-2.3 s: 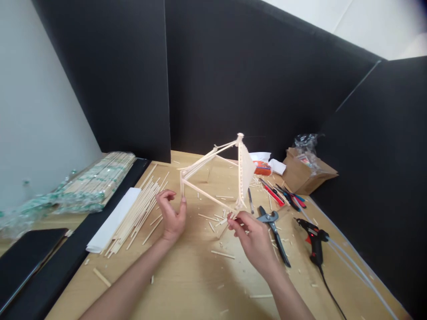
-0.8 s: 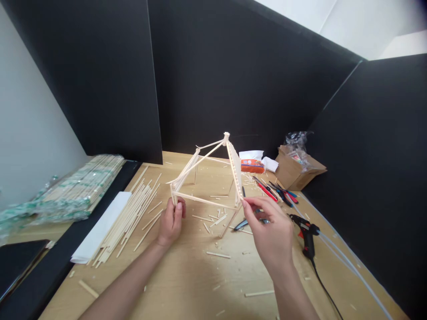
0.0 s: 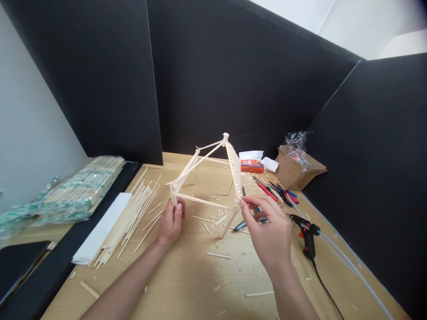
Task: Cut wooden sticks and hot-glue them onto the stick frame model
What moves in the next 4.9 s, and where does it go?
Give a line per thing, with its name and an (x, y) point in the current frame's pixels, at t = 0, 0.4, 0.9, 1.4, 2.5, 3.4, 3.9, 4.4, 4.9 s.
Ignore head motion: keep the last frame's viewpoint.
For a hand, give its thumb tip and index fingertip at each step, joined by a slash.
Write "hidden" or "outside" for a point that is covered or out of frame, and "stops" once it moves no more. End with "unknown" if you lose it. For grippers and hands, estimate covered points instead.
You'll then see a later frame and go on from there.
left hand: (180, 205)/(183, 207) (182, 207)/(182, 206) (185, 206)/(185, 209) (193, 213)/(191, 219) (195, 215)/(193, 220) (198, 223)/(197, 222) (192, 230)/(192, 232) (188, 231)/(188, 233) (183, 230)/(185, 230)
right hand: (246, 204)/(243, 201) (238, 218)/(255, 200) (228, 225)/(227, 227) (235, 213)/(233, 212) (247, 214)/(245, 218) (235, 221)/(235, 215) (233, 220)/(233, 224) stops

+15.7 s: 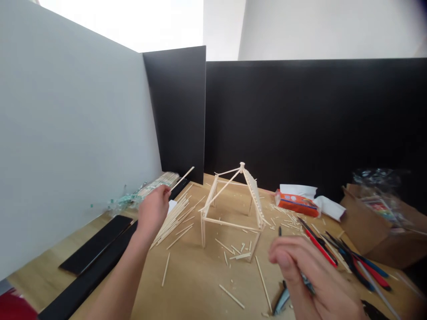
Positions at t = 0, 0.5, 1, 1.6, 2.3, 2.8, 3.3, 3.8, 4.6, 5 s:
long wooden stick: (175, 187) (222, 230) (242, 206) (258, 200) (254, 197) (253, 198) (253, 198) (249, 200) (247, 199) (246, 197)
left hand: (170, 193)/(172, 193) (204, 226)/(218, 226) (206, 216)/(217, 217) (198, 205)/(201, 208) (194, 191)/(196, 186) (195, 190)/(193, 189) (190, 190)/(192, 187) (227, 206)/(230, 203) (238, 211)/(244, 212) (240, 210)/(247, 212)
right hand: (280, 255)/(268, 257) (247, 246)/(237, 231) (275, 232)/(263, 225) (281, 230)/(272, 223) (271, 227)/(263, 227) (265, 225)/(258, 226) (265, 225)/(258, 226) (255, 225)/(251, 229) (251, 223)/(247, 226) (249, 222)/(246, 225)

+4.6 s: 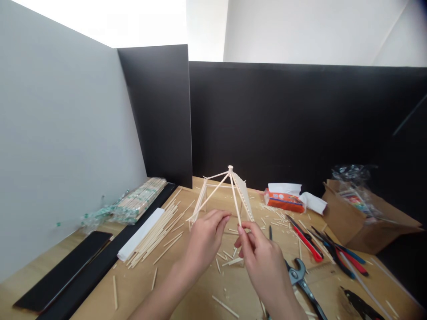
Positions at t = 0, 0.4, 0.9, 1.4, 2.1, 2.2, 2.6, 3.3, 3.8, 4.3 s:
long wooden stick: (236, 204) (235, 203) (228, 211) (232, 229) (211, 244) (209, 243) (198, 236) (193, 240) (191, 244) (186, 248)
gray and black cutting pliers: (300, 281) (300, 281) (300, 281) (300, 281) (295, 269) (299, 258) (273, 240) (251, 240) (249, 242) (246, 241)
left hand: (227, 218)/(234, 218) (230, 218)/(237, 219) (227, 211)/(228, 203) (236, 228)/(237, 227) (238, 242)/(244, 242) (235, 240)/(241, 238) (225, 231)/(235, 220) (225, 233)/(232, 223) (225, 235)/(232, 225) (226, 231)/(230, 222)
right hand: (241, 231)/(238, 233) (240, 230)/(237, 232) (234, 242)/(232, 246) (277, 276)/(289, 287) (295, 283)/(301, 276) (301, 273)/(304, 265) (272, 268)/(277, 231) (253, 285)/(247, 250) (253, 286)/(245, 254) (250, 276)/(244, 256)

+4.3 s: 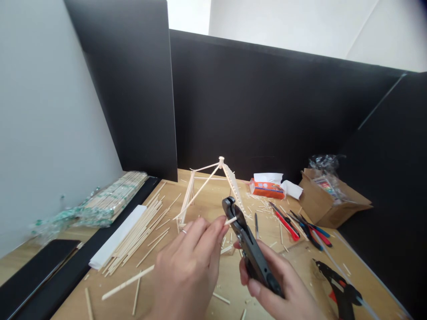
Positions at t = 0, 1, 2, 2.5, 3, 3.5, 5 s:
long wooden stick: (175, 255) (177, 267) (185, 258) (218, 251) (233, 228) (224, 230) (220, 203)
gray and black cutting pliers: (250, 246) (257, 251) (258, 243) (270, 256) (325, 242) (280, 258) (246, 234)
left hand: (221, 230)/(224, 220) (222, 238)/(229, 221) (226, 235)/(234, 220) (207, 208)/(207, 201) (214, 210)/(207, 205) (216, 208)/(208, 201) (223, 209)/(220, 193)
right hand: (247, 275)/(238, 252) (244, 265)/(243, 260) (246, 254)/(251, 263) (244, 273)/(244, 264) (287, 251)/(282, 247) (252, 274)/(251, 271) (231, 245)/(230, 244)

